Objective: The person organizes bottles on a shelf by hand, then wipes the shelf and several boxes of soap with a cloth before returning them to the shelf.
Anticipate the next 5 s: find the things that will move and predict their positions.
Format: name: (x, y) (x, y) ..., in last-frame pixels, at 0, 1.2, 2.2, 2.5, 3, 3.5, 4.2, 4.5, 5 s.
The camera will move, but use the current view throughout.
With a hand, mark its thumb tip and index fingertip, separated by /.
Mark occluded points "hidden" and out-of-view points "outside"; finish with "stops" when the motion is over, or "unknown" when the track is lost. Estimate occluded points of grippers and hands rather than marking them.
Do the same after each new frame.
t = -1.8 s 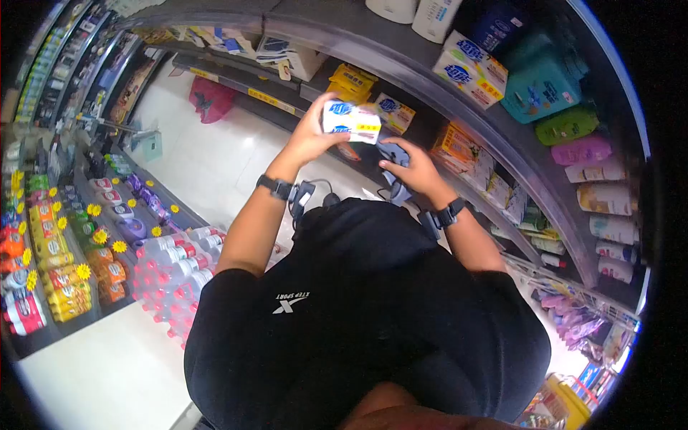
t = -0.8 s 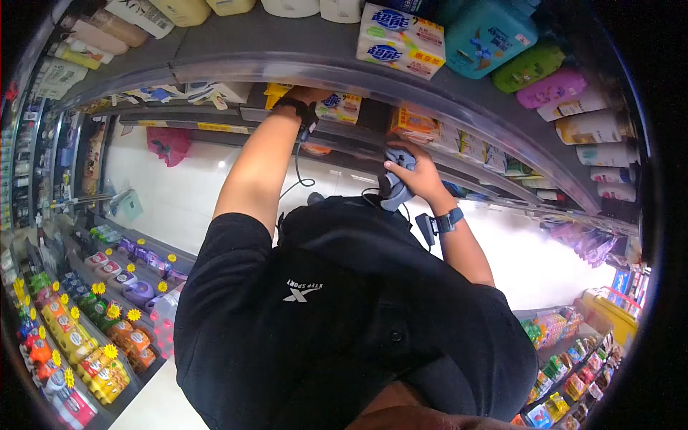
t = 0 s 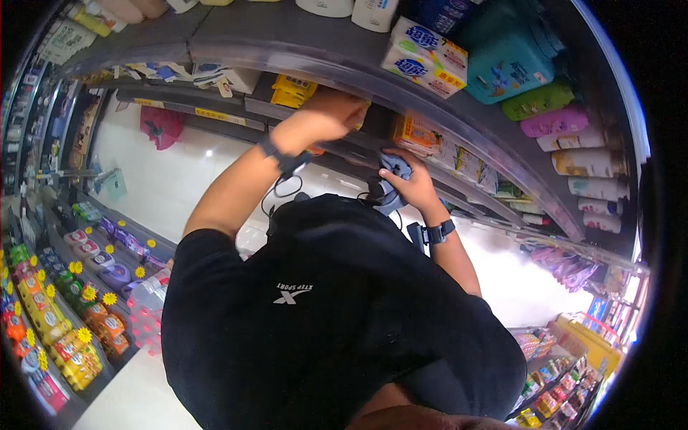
blue-gray cloth: (391, 181) (488, 171) (411, 173) (388, 169) (365, 193) (380, 165) (371, 158) stops
white and yellow soap pack: (426, 57) (426, 58) (343, 122) (320, 131) (362, 110) (320, 163) (355, 102) stops
left hand: (358, 118)/(359, 110) (428, 74)/(418, 13) (366, 155)/(296, 100) (258, 153)/(296, 100) (371, 136)/(336, 100) (326, 181)/(295, 143) (349, 110)/(348, 80) (347, 110)/(344, 84) (342, 107)/(335, 84)
right hand: (382, 173)/(386, 153) (507, 166)/(532, 151) (432, 92)/(389, 61) (411, 88)/(350, 53) (360, 107)/(331, 101) (369, 139)/(360, 118) (361, 123)/(372, 97) stops

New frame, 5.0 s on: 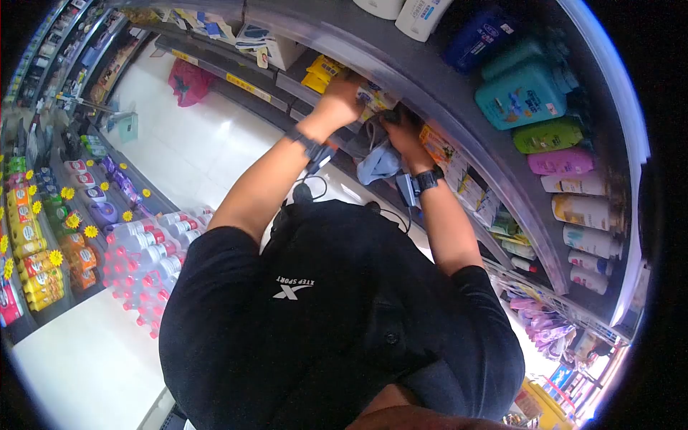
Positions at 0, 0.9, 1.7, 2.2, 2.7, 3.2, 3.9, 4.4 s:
blue-gray cloth: (378, 154) (411, 190) (456, 200) (449, 202) (420, 191) (307, 153) (292, 128) (275, 132)
orange and yellow soap pack: (435, 143) (435, 143) (435, 143) (437, 154) (388, 147) (275, 158) (243, 142) (251, 156)
left hand: (367, 102)/(366, 80) (299, 176)/(300, 176) (431, 161)/(423, 151) (423, 163)/(418, 137) (393, 165)/(369, 113) (278, 177)/(281, 116) (189, 118)/(215, 88) (226, 145)/(247, 116)
right hand: (379, 119)/(391, 103) (410, 177)/(403, 157) (460, 178)/(466, 156) (443, 182)/(445, 161) (413, 177)/(411, 146) (309, 181)/(291, 134) (288, 139)/(272, 103) (283, 152)/(251, 106)

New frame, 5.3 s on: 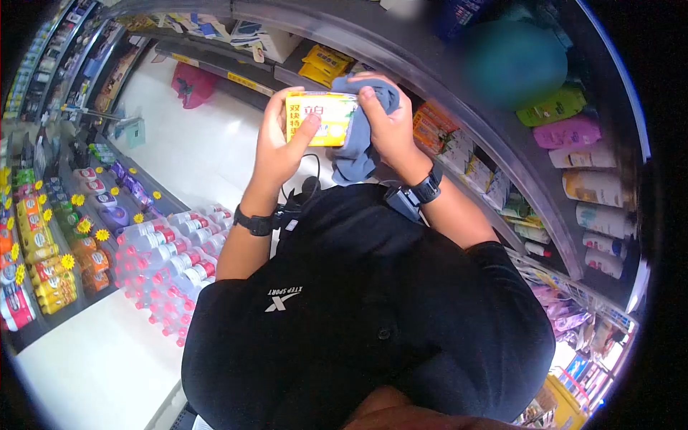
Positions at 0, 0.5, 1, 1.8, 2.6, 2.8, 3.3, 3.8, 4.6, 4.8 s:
blue-gray cloth: (359, 127) (358, 148) (410, 144) (442, 180) (431, 180) (442, 172) (424, 133) (370, 117) (319, 120) (333, 122)
orange and yellow soap pack: (320, 119) (336, 91) (364, 3) (370, 6) stops
orange and yellow soap pack: (433, 126) (433, 126) (433, 126) (433, 126) (430, 135) (431, 132) (408, 154) (323, 115) (284, 135) (294, 109)
left hand: (322, 119)/(309, 94) (344, 116)/(300, 85) outside (413, 133)/(408, 117) (425, 140)/(412, 116) (430, 134)/(423, 102) (412, 171)/(419, 131) (312, 107)/(310, 93) (222, 122)/(276, 87) (220, 92)/(274, 61)
right hand: (352, 94)/(347, 86) (376, 87)/(350, 88) (410, 138)/(408, 126) (443, 160)/(447, 149) (431, 168)/(433, 156) (445, 159)/(448, 148) (415, 125)/(417, 112) (346, 133)/(342, 73) (292, 83)/(263, 56) (318, 56)/(279, 54)

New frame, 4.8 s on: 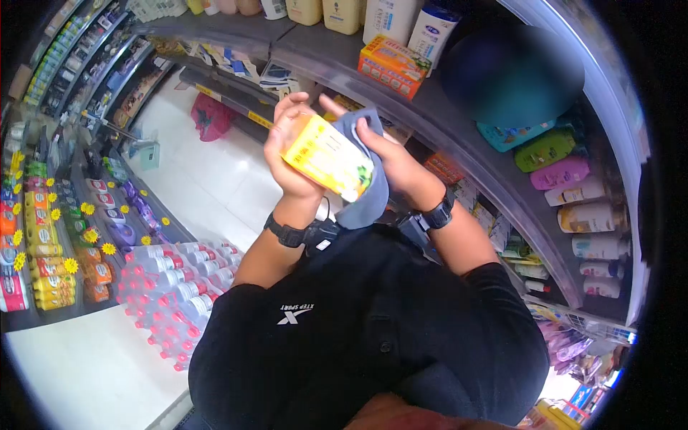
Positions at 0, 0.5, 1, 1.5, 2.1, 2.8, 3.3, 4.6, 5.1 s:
blue-gray cloth: (365, 172) (418, 159) (426, 140) (442, 205) (454, 217) (444, 209) (440, 211) (441, 212) (438, 206)
orange and yellow soap pack: (328, 157) (409, 89) (408, 49) (399, 52) stops
left hand: (273, 135)/(320, 114) (373, 72)/(357, 51) (361, 20)/(363, 31) (428, 181)/(425, 168) (449, 165)/(447, 154) (446, 146)/(444, 138) (444, 147)/(444, 141) (427, 142)/(432, 140) (429, 142)/(437, 142)
right hand: (360, 116)/(321, 107) (416, 125)/(409, 131) (433, 94)/(423, 86) (448, 212)/(446, 182) (461, 187)/(468, 171) (455, 184)/(456, 175) (455, 190)/(455, 182) (452, 188)/(453, 180) (454, 180)/(457, 169)

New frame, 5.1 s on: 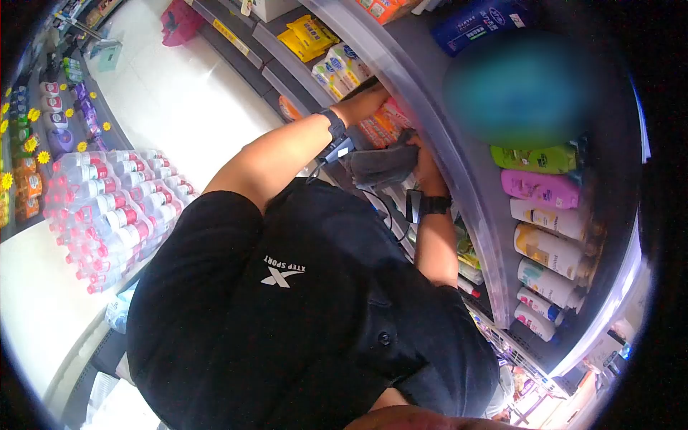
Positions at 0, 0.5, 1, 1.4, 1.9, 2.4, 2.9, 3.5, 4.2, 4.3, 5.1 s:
blue-gray cloth: (383, 164) (387, 163) (387, 162) (384, 161) (383, 163) (366, 154) (367, 157) (337, 166) (275, 151) (268, 148) (296, 186)
orange and yellow soap pack: (381, 129) (381, 129) (381, 129) (381, 129) (381, 129) (381, 129) (385, 129) (374, 94) (299, 53) (294, 55) (282, 117)
pink soap pack: (396, 113) hidden hidden hidden hidden (398, 111) (412, 137) (381, 128) (290, 96) (285, 97) (291, 144)
left hand: (394, 90)/(404, 95) (405, 88)/(414, 93) (406, 86)/(415, 92) (398, 86)/(407, 93) (402, 86)/(411, 94) (389, 88)/(398, 97) (406, 123)/(409, 99) (371, 126)/(368, 79) (279, 95)/(287, 35) (272, 95)/(279, 39) (282, 147)/(264, 111)
right hand: (410, 143)/(418, 132) (422, 135)/(430, 132) (425, 131)/(432, 126) (411, 143)/(417, 136) (404, 140)/(409, 132) (389, 144)/(391, 134) (390, 162)/(396, 143) (356, 168)/(367, 143) (287, 149)/(310, 117) (280, 147)/(301, 113) (301, 180)/(302, 149)

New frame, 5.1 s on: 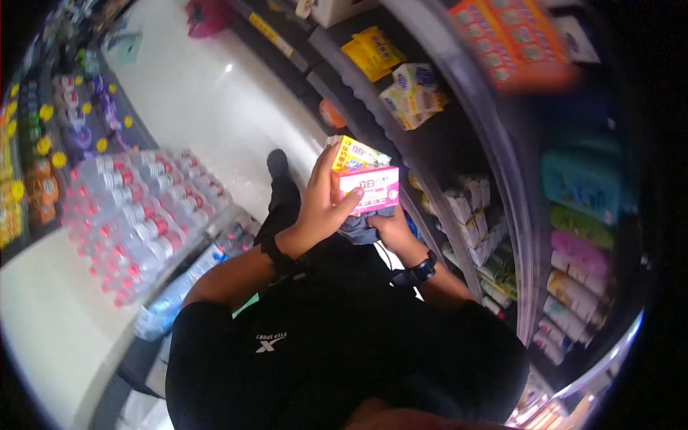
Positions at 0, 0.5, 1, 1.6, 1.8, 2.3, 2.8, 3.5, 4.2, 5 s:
blue-gray cloth: (361, 225) (318, 190) (306, 158) (308, 161) (309, 161) (321, 144) (347, 169) (353, 173) (406, 212) (416, 190)
orange and yellow soap pack: (358, 156) (314, 151) (301, 135) stops
pink soap pack: (368, 189) (313, 166) (301, 143) (301, 143) (300, 141) (310, 140) (328, 174) (345, 157) (420, 176) (474, 146)
left hand: (357, 191)/(338, 146) (306, 169)/(292, 146) (297, 144)/(291, 132) (296, 143)/(293, 133) (296, 143)/(290, 130) (308, 147)/(308, 135) (338, 190)/(329, 161) (337, 169)/(334, 136) (406, 173)/(423, 177) (462, 135)/(476, 140)
right hand: (367, 219)/(369, 184) (323, 185)/(321, 160) (306, 153)/(305, 139) (307, 155)/(309, 138) (307, 153)/(310, 136) (321, 144)/(328, 133) (339, 169)/(341, 146) (360, 151)/(352, 146) (403, 206)/(428, 185) (440, 171)/(462, 163)

